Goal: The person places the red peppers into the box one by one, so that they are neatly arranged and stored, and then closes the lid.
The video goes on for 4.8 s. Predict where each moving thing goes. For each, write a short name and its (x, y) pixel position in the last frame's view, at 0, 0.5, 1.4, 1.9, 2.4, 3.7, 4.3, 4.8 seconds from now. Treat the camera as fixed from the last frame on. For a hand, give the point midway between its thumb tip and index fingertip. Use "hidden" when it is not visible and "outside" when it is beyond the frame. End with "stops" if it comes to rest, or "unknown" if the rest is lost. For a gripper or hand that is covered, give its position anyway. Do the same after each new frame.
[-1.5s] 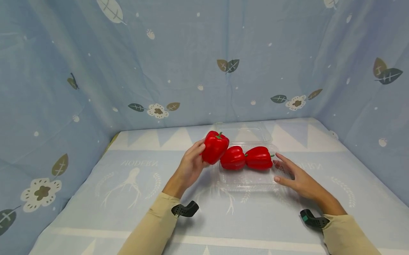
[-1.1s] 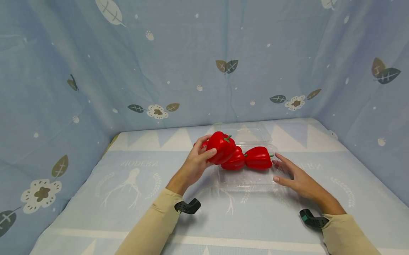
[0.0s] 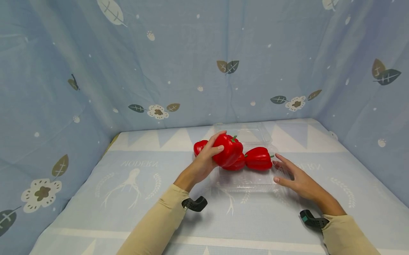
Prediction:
red bell pepper: (228, 150) (236, 154) (257, 165) (262, 172) (263, 174) stops
left hand: (223, 140) (239, 146) (259, 165) (265, 172) (265, 173) (266, 175) (263, 174) (249, 168)

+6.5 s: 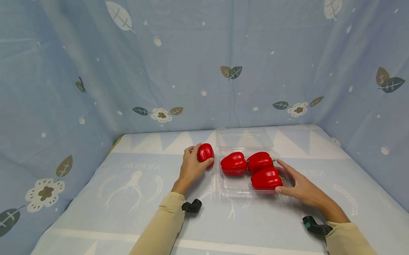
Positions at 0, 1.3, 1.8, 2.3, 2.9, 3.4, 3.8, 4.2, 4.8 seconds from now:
left hand: (204, 152) (198, 150) (199, 153) (195, 156) (198, 156) (197, 156) (192, 150) (191, 150) (196, 152)

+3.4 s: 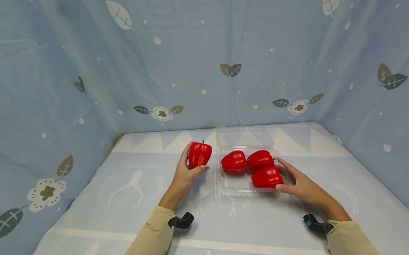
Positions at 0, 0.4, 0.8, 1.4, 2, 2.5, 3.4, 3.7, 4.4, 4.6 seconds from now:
red bell pepper: (199, 155) (199, 156) (200, 158) (205, 160) (211, 160) (217, 159) (229, 162) (231, 164) (232, 166) (233, 168)
left hand: (198, 154) (192, 149) (191, 148) (196, 150) (206, 155) (214, 156) (227, 160) (229, 163) (234, 164) (235, 166)

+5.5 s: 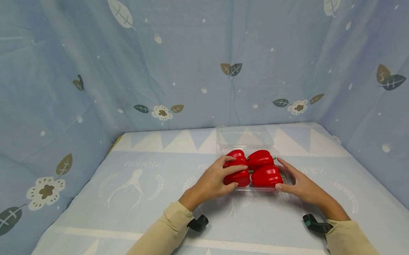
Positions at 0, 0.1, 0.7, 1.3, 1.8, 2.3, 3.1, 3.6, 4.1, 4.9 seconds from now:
clear plastic box's hinged lid: (245, 135) (245, 135) (245, 135) (245, 135) (245, 135) (245, 135) (245, 135) (245, 135) (244, 134) (243, 123)
left hand: (240, 176) (240, 177) (239, 176) (240, 176) (239, 175) (233, 167) (214, 146) (214, 141) (215, 139) (215, 133)

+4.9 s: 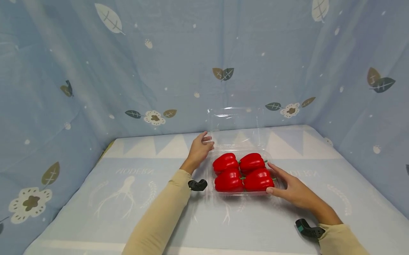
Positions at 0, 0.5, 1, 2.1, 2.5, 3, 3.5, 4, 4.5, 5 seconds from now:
clear plastic box's hinged lid: (236, 127) (238, 125) (240, 127) (246, 155) (245, 160) (243, 164) (242, 166) stops
left hand: (208, 137) (210, 134) (210, 133) (216, 162) (215, 169) (214, 173) (213, 177) (209, 178) (207, 181) (208, 182)
right hand: (266, 177) (266, 176) (265, 175) (266, 174) (271, 172) (278, 170) (277, 169) (277, 172) stops

